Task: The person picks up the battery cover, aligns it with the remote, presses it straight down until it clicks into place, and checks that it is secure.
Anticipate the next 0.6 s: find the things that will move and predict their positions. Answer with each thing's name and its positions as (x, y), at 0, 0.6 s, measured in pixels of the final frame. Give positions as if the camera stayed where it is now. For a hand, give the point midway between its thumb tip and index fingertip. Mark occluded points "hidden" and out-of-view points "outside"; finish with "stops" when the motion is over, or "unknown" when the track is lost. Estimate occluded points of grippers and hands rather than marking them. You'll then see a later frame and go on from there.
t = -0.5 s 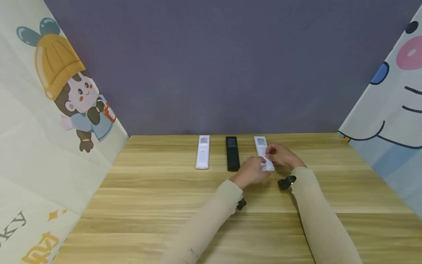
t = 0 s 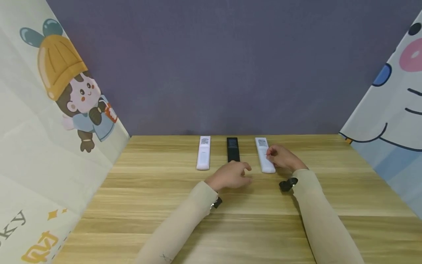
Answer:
left hand: (254, 176) (229, 177)

